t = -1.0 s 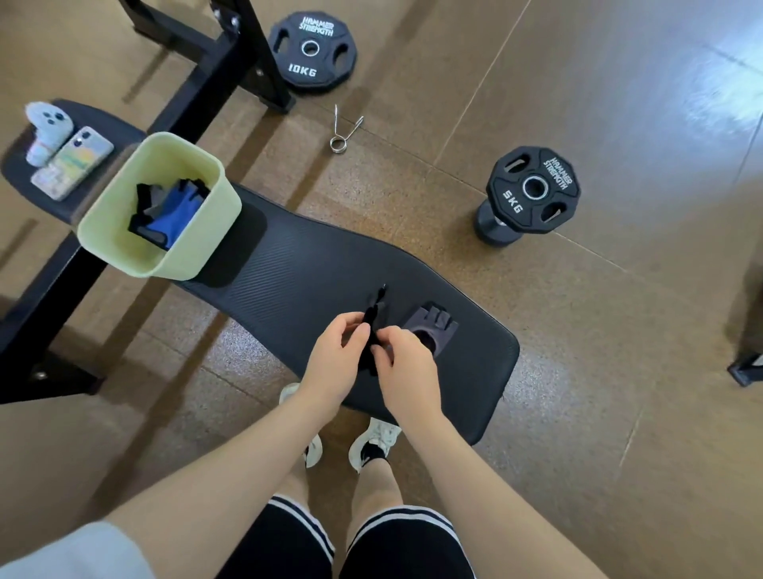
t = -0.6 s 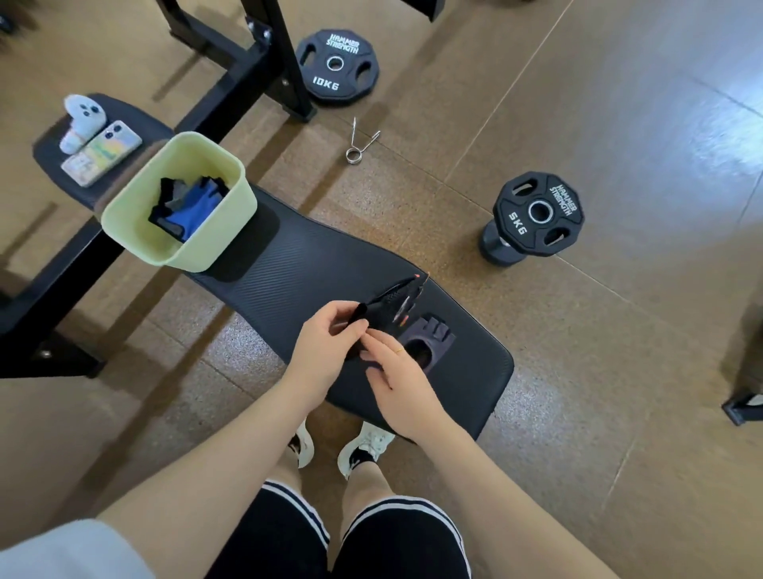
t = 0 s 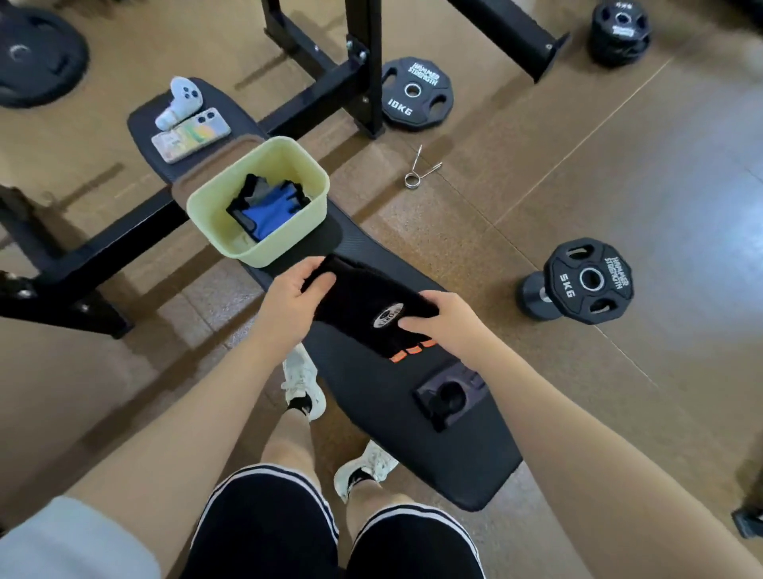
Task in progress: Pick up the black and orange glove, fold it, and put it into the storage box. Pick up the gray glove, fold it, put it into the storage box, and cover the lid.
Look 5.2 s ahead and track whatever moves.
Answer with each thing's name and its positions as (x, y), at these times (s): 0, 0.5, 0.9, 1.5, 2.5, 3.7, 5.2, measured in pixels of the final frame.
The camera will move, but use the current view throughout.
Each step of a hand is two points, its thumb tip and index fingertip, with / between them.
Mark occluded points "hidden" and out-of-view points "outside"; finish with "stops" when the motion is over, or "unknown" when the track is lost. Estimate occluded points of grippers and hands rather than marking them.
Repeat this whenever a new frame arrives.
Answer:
black and orange glove: (372, 308) (272, 206) (269, 206) (268, 198) hidden (268, 194) (268, 194)
gray glove: (452, 394) (452, 394) (452, 394) (452, 394) (452, 394) (419, 366) (337, 236)
left hand: (333, 271)/(347, 265) (225, 195)/(225, 191) (232, 212)/(233, 214) (277, 223)/(274, 205) (431, 380)/(437, 364) (427, 390)/(431, 373) (325, 214)/(334, 213)
right hand: (400, 319)/(400, 314) (302, 185)/(310, 178) (291, 181)/(298, 177) (301, 189)/(291, 181) (494, 404)/(499, 390) (433, 371)/(413, 369) (332, 244)/(340, 216)

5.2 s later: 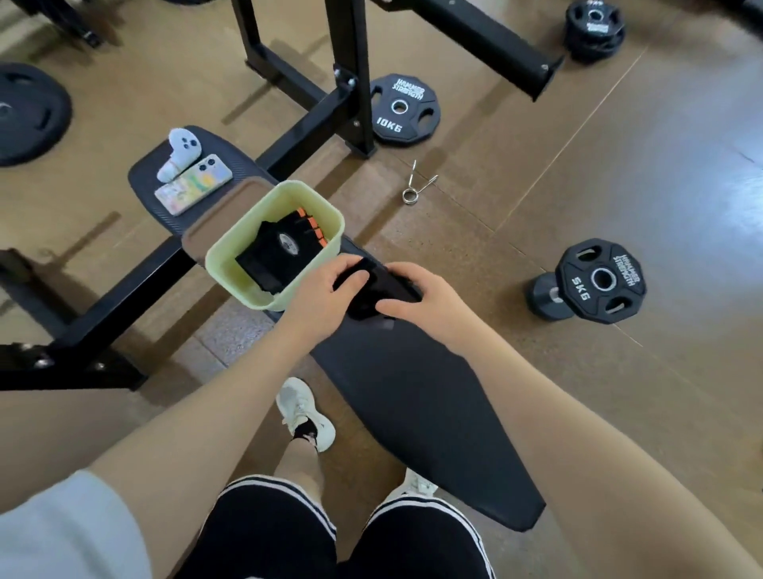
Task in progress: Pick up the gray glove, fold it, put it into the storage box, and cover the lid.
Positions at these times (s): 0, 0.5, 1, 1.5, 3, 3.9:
gray glove: (379, 293) (286, 266) (285, 255) (261, 254) hidden hidden
brown box lid: (223, 217) (223, 217) (223, 217) (223, 217) (289, 243) (297, 249)
left hand: (366, 272)/(374, 269) (243, 251)/(248, 252) (251, 257)/(247, 245) (210, 260)/(202, 265) (224, 242)/(204, 230) (272, 297)/(264, 296)
right hand: (377, 302)/(378, 270) (298, 243)/(304, 242) (298, 224)/(306, 216) (238, 210)/(232, 214) (326, 201)/(323, 178) (349, 230)/(352, 238)

